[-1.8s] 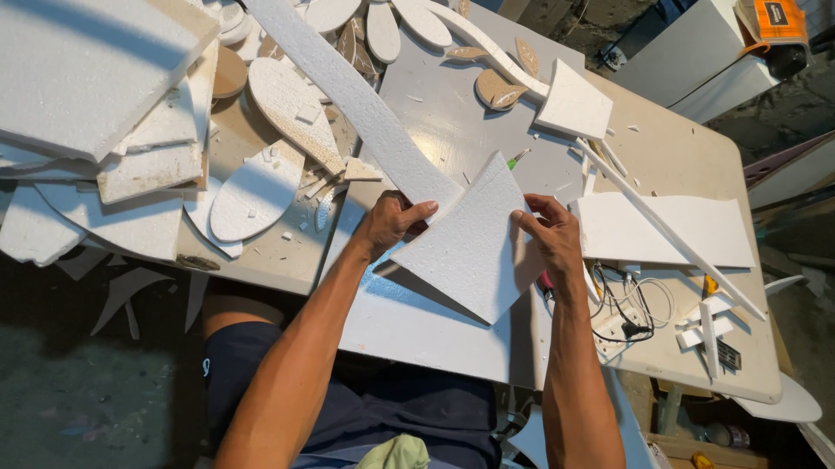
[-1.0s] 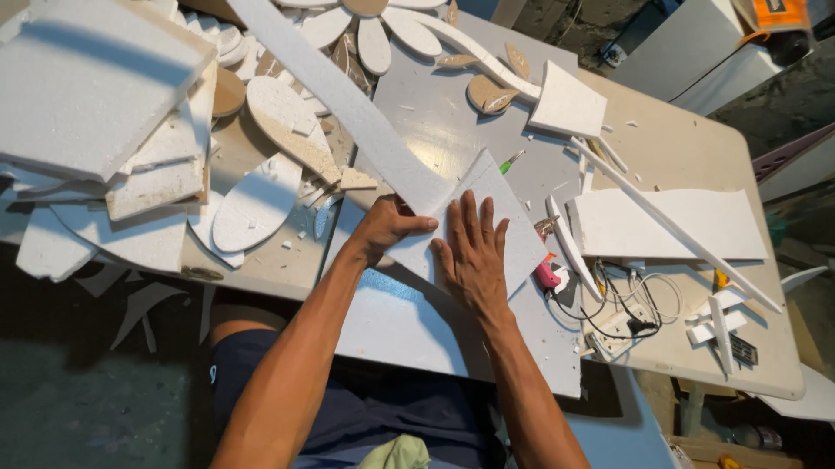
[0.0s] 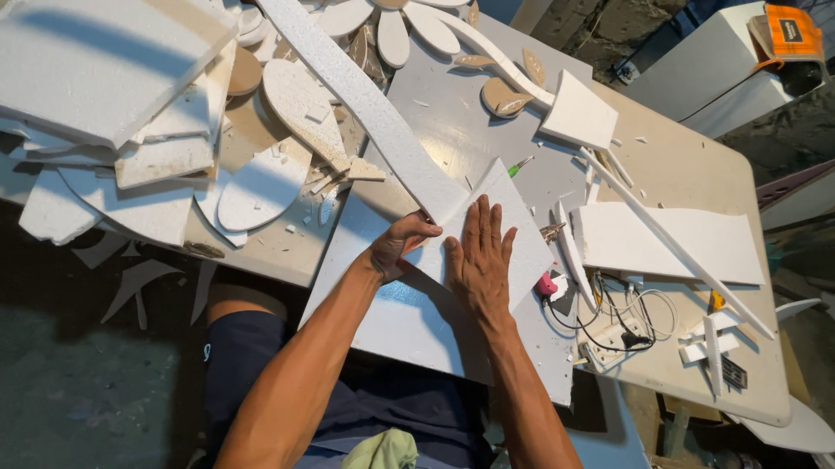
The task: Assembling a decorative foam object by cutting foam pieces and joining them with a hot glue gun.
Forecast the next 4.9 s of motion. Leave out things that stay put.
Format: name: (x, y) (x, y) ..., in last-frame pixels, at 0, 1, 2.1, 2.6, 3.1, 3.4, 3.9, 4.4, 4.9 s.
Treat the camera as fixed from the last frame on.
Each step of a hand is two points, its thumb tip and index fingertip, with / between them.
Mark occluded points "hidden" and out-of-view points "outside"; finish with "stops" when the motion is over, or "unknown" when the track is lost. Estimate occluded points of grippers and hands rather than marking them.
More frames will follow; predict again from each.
white foam pot cutout with long stem: (467, 234) (467, 237) (443, 273) (448, 269) (468, 252) (462, 238) (456, 235) (457, 227) (461, 236)
left hand: (426, 234)/(441, 220) (420, 196)/(445, 198) (438, 218)/(395, 213) (429, 186)/(447, 233) (396, 163)/(447, 218) (435, 236)/(441, 209) (422, 233)/(431, 209) (421, 224)/(437, 208) (413, 197)/(437, 190)
right hand: (447, 239)/(472, 204) (445, 239)/(469, 205) (410, 305)/(438, 264) (415, 297)/(441, 260) (432, 278)/(459, 242) (513, 247)/(533, 233) (569, 215)/(562, 219) (427, 236)/(450, 201) (430, 249)/(464, 213)

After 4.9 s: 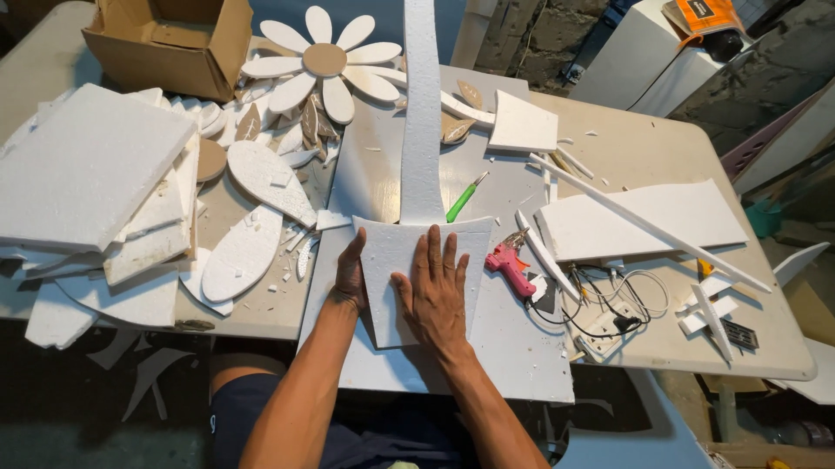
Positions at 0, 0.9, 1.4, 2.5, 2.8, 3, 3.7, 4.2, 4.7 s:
white foam pot cutout with long stem: (421, 258) (407, 255) (413, 256) (414, 307) (417, 314) (417, 311) (416, 304) stops
left hand: (369, 233)/(393, 221) (339, 220)/(381, 211) (353, 223)/(391, 217) (377, 294)/(392, 256) (379, 298)/(393, 260) (381, 296)/(394, 257) (393, 280)/(398, 263) stops
right hand: (393, 276)/(417, 237) (384, 267)/(411, 227) (389, 267)/(418, 228) (468, 271)/(483, 254) (446, 287)/(462, 255) (444, 286)/(463, 253) (443, 285)/(456, 260) (490, 228)/(491, 228) (519, 148)/(509, 161)

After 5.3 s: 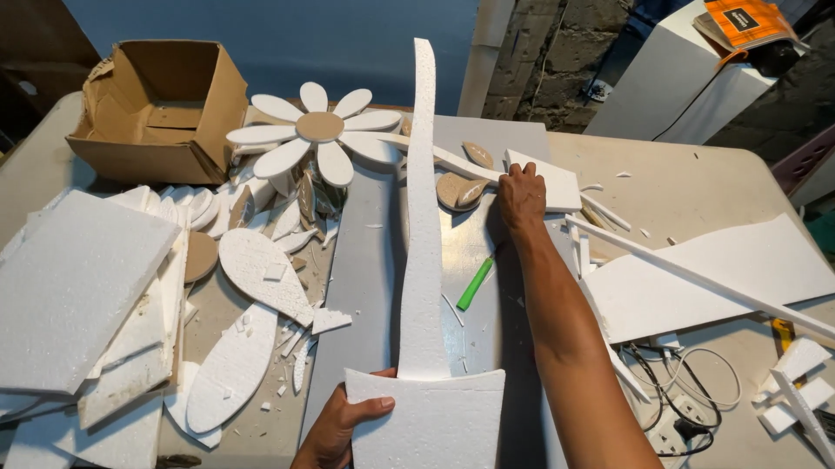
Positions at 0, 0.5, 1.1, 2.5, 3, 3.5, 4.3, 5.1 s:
white foam pot cutout with long stem: (425, 419) (424, 423) (418, 428) (419, 440) (411, 439) (413, 449) (419, 429) (440, 446)
foam daisy with stem and pot: (444, 156) (446, 161) (449, 160) (626, 231) stops
green craft knife: (479, 279) (479, 279) (479, 279) (479, 279) (479, 279) (465, 287) (532, 313) (551, 435)
left hand: (391, 396)/(394, 374) (389, 399)/(397, 374) (387, 406)/(395, 379) (392, 418)/(398, 393) (384, 418)/(386, 390) (384, 428)/(388, 396) (393, 409)/(393, 387) (371, 362)/(389, 344)
right hand: (508, 182)/(508, 186) (592, 200)/(588, 208) (522, 189)/(517, 200) (678, 321)/(637, 324) (461, 294)/(475, 274) (462, 306)/(452, 298) (510, 321)/(513, 326) (474, 425)/(481, 390)

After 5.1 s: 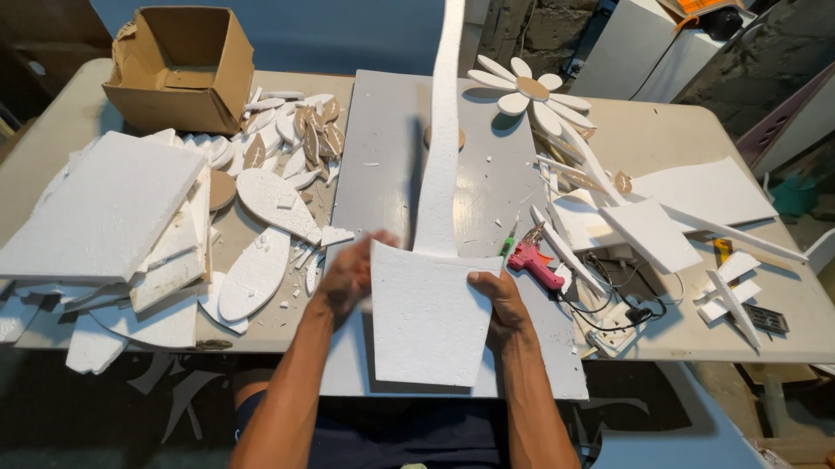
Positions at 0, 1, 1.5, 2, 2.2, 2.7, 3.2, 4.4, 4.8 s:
white foam pot cutout with long stem: (433, 293) (414, 275) (403, 289) (435, 292) (412, 305) (374, 314) (384, 318) (385, 309) (384, 307)
green craft knife: (510, 240) (496, 244) (459, 257) stops
pink hot glue gun: (532, 259) (532, 259) (532, 259) (532, 259) (533, 258) (539, 251) (559, 278) (451, 261) (445, 256)
left hand: (377, 243)/(390, 237) (392, 274)/(391, 254) (367, 294)/(365, 280) (402, 286)/(405, 265) (383, 290)/(386, 271) (355, 288)/(368, 275) (373, 290)/(388, 273) (373, 285)/(389, 271) (368, 280)/(385, 265)
right hand: (458, 271)/(464, 254) (492, 238)/(471, 259) (494, 262)/(500, 253) (485, 286)/(484, 246) (549, 286)/(551, 259) (545, 278)/(548, 248) (543, 287)/(549, 278) (444, 268)/(445, 274) (442, 261)/(442, 272)

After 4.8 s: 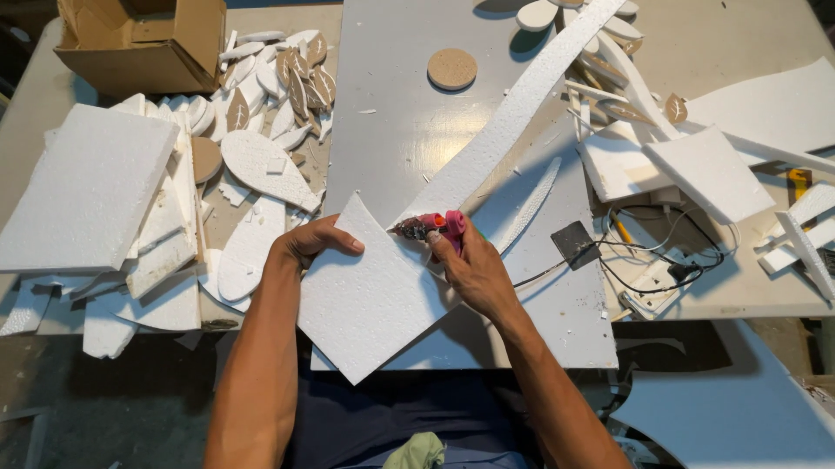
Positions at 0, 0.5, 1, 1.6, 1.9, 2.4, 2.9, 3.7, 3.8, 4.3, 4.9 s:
white foam pot cutout with long stem: (381, 279) (381, 281) (380, 282) (378, 282) (380, 282) (379, 284) (380, 282) (381, 281) (381, 282) (380, 256) (288, 166)
pink hot glue gun: (437, 227) (440, 226) (439, 219) (452, 230) (454, 229) (447, 236) (470, 247) (475, 247) (472, 248) (529, 249) (577, 244)
left hand: (359, 252)/(379, 232) (358, 253)/(380, 230) (360, 251)/(377, 228) (357, 251)/(376, 227) (358, 251)/(377, 227) (356, 250)/(374, 229) (358, 251)/(375, 229) (356, 251)/(375, 229) (356, 249)/(373, 227) (347, 238)/(358, 211) (299, 165)/(244, 145)
right hand: (433, 232)/(437, 242) (432, 230)/(445, 241) (431, 229)/(446, 240) (445, 238)/(460, 251) (446, 237)/(460, 248) (438, 251)/(453, 248) (462, 261)/(482, 265) (468, 264)/(486, 266) (465, 264)/(480, 268) (521, 253)/(522, 256) (582, 248)/(581, 242)

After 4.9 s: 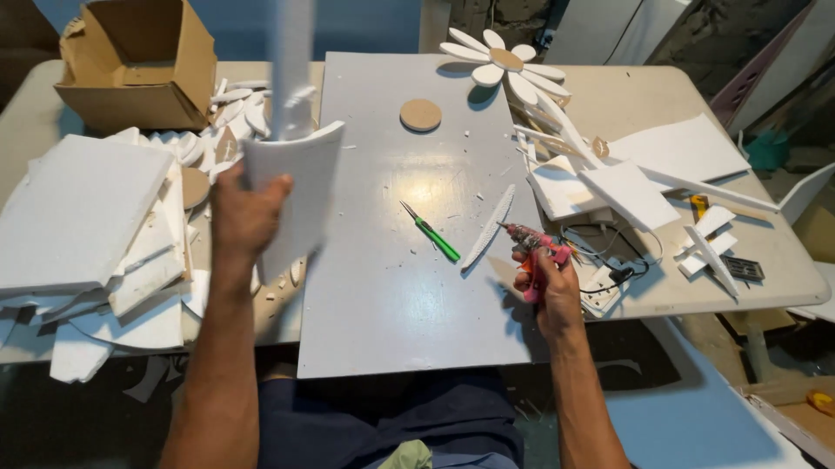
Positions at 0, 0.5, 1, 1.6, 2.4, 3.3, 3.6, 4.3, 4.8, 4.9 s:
white foam pot cutout with long stem: (294, 180) (294, 210) (333, 226) (330, 228) (416, 246) (394, 277) (384, 275) stops
green craft knife: (433, 236) (417, 219) (502, 194) stops
pink hot glue gun: (538, 245) (452, 241) (525, 224) (522, 246) (461, 188) (517, 217) (546, 216) (502, 244) (475, 241) (472, 232)
left hand: (305, 178)/(254, 163) (325, 219)/(322, 187) (370, 240)/(374, 208) (369, 238)/(364, 203) (376, 231)/(378, 231) (367, 255)/(361, 257) (352, 252)/(308, 243) (416, 292)/(398, 261) (415, 281)/(399, 267) (414, 274)/(399, 262)
right hand: (542, 248)/(541, 245) (460, 236)/(434, 239) (537, 225)/(522, 216) (535, 247)/(517, 237) (447, 221)/(442, 190) (511, 219)/(506, 211) (535, 223)/(535, 212) (488, 254)/(483, 242) (463, 256)/(468, 249) (461, 245)/(466, 244)

